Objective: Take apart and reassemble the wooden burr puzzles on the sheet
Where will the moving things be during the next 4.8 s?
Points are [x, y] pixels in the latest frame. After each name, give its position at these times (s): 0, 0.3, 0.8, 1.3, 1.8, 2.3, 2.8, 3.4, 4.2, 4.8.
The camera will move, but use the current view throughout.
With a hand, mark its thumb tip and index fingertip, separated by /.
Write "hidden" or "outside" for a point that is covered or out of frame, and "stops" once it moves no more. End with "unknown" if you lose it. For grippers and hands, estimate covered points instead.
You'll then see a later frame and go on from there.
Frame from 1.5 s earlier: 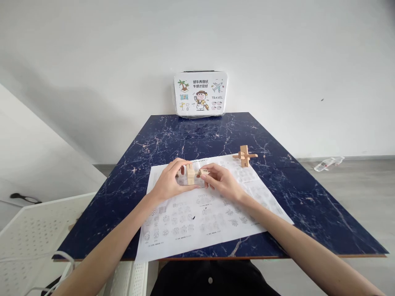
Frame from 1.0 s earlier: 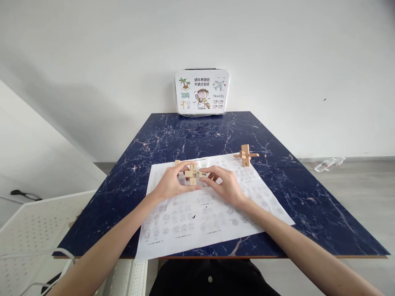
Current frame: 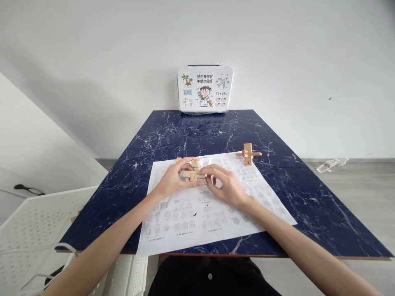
light wooden burr puzzle: [193, 173] [197, 181] [199, 169] [197, 166] [179, 151] [193, 161] [192, 159] [201, 167] stops
light notched wooden piece: [179, 160] [179, 160] [179, 160] [179, 160] [179, 160] [191, 178] [207, 164] [206, 168] hidden hidden
left hand: [203, 185]/[200, 161] [205, 192]/[208, 170] [198, 175]/[196, 156] [194, 164]/[196, 161] [178, 151]/[178, 151] [190, 160]/[194, 161] [188, 157]/[189, 154] [196, 164]/[200, 162] [198, 168]/[199, 162] [200, 171]/[203, 160]
right hand: [209, 179]/[200, 175] [204, 175]/[203, 171] [207, 170]/[210, 176] [201, 178]/[203, 177] [202, 179]/[201, 180] [199, 184]/[196, 176] [210, 166]/[210, 167] [206, 175]/[209, 172] [210, 166]/[197, 172] [206, 172]/[198, 170]

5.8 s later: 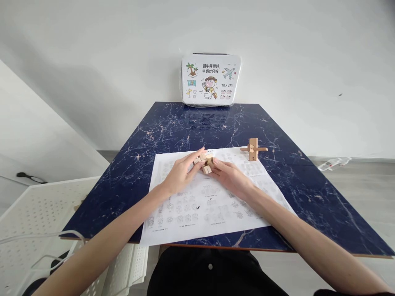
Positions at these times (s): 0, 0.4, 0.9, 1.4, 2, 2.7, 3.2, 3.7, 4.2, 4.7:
light wooden burr puzzle: [206, 164] [205, 165] [206, 165] [203, 164] [205, 168] [234, 147] stops
left hand: [204, 165]/[209, 149] [210, 177]/[209, 149] [212, 176]/[209, 152] [210, 175]/[207, 152] [211, 180]/[213, 155] [199, 166]/[203, 163] [198, 174]/[197, 183] stops
right hand: [213, 158]/[202, 165] [212, 159]/[203, 166] [213, 161]/[206, 165] [212, 160]/[201, 165] [212, 161]/[215, 175] [218, 156]/[221, 161] [205, 178]/[204, 182] [205, 178]/[204, 182] [206, 179]/[205, 182] [206, 177]/[203, 178]

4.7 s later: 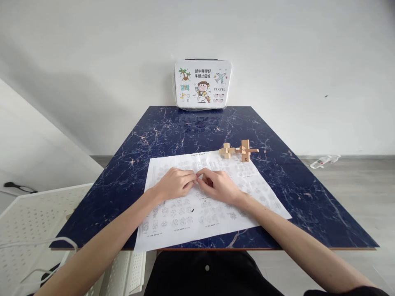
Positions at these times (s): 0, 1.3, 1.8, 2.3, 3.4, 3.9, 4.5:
brown slotted wooden puzzle piece: [245, 150] [245, 150] [244, 150] [243, 149] [194, 169] [194, 177] [194, 172]
brown wooden slat with side cutout: hidden hidden hidden hidden [200, 166] [201, 177] [201, 170]
left hand: [193, 178]/[193, 186] [191, 178]/[191, 187] [186, 177]/[188, 187] [186, 177]/[187, 187] [199, 184]/[198, 153] [200, 195]/[203, 160] [199, 193]/[198, 154]
right hand: [200, 181]/[198, 181] [210, 168]/[209, 171] [253, 140]/[252, 141] [247, 145]/[250, 142] [204, 165]/[206, 171] [202, 176]/[209, 185] [203, 172]/[209, 181]

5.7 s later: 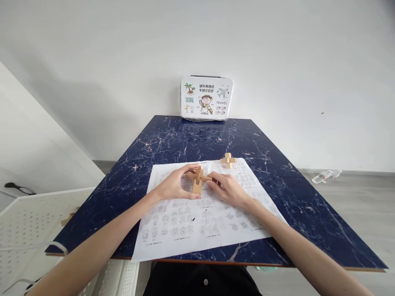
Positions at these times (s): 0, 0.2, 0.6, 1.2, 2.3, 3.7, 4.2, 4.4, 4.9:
brown slotted wooden puzzle piece: [197, 181] [197, 182] [197, 182] [197, 176] [201, 183] [199, 174] [201, 172] [203, 170] [199, 175]
brown wooden slat with side cutout: [205, 178] [205, 182] [205, 180] [203, 175] [195, 183] [190, 179] [193, 168] [194, 167] [194, 174]
left hand: [201, 199]/[202, 167] [200, 199]/[203, 170] [200, 199]/[205, 173] [202, 193]/[200, 162] [204, 202]/[206, 168] [201, 184]/[199, 163] [185, 171]/[175, 155] [187, 169]/[179, 155] [194, 168]/[194, 181]
right hand: [209, 181]/[210, 187] [208, 184]/[209, 189] [208, 184]/[206, 185] [210, 175]/[207, 174] [206, 181]/[208, 191] [204, 184]/[210, 192] [206, 175]/[207, 185] [207, 172]/[207, 183] [207, 178]/[200, 174]

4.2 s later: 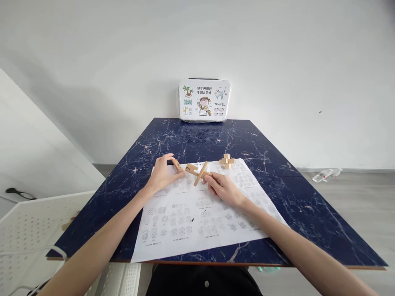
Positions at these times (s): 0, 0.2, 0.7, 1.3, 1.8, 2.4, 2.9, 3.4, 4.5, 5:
brown slotted wooden puzzle piece: [201, 173] [202, 172] [198, 176] [204, 181] [212, 176] [215, 169] [204, 170] [196, 167] [195, 175] [191, 180]
brown notched wooden slat: [177, 165] [178, 167] [176, 164] [176, 164] [176, 164] [176, 164] [176, 164] [188, 173] [190, 175] [187, 177]
brown wooden slat with side cutout: [193, 169] [194, 168] [194, 175] [196, 177] [199, 174] [178, 158] [171, 174] [184, 179] stops
left hand: [185, 173]/[175, 157] [186, 171]/[178, 157] [193, 170]/[193, 183] [194, 171]/[194, 181] [194, 168]/[195, 179] [169, 152]/[169, 162] [171, 163]/[168, 163] [196, 186]/[194, 162] [197, 190]/[197, 176] [195, 194]/[197, 168]
right hand: [205, 176]/[206, 186] [207, 174]/[206, 184] [206, 179]/[199, 176] [209, 183]/[201, 174] [211, 174]/[206, 172] [215, 166]/[211, 168] [204, 178]/[204, 165] [200, 191]/[192, 177] [200, 187]/[194, 174] [201, 188]/[192, 172]

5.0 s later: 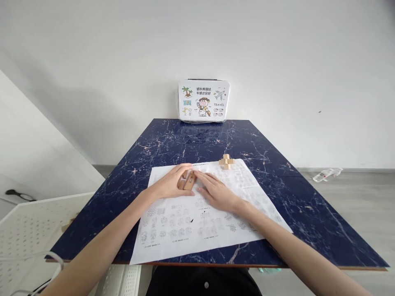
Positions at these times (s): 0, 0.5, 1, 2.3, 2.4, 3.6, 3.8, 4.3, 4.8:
light wooden burr puzzle: [226, 162] [225, 158] [225, 161] [196, 177] [197, 177] [198, 185] [198, 184] [196, 185] [198, 181]
brown slotted wooden puzzle piece: [190, 181] hidden hidden [166, 167] stops
brown notched wooden slat: [185, 178] hidden hidden [159, 170] stops
brown wooden slat with side cutout: [181, 183] [164, 176] [147, 170] [152, 173] stops
left hand: [194, 194]/[196, 168] [182, 174]/[179, 164] [182, 170]/[177, 161] [202, 190]/[200, 169] [202, 190]/[200, 168] [204, 198]/[203, 174] [201, 197]/[202, 173] [201, 201]/[201, 174] [199, 194]/[200, 170]
right hand: [200, 188]/[191, 173] [219, 168]/[214, 163] [229, 159]/[230, 164] [204, 183]/[203, 184] [204, 183]/[202, 182] [203, 180]/[213, 190] [203, 181]/[210, 189] [202, 178]/[213, 192] [207, 174]/[218, 186]

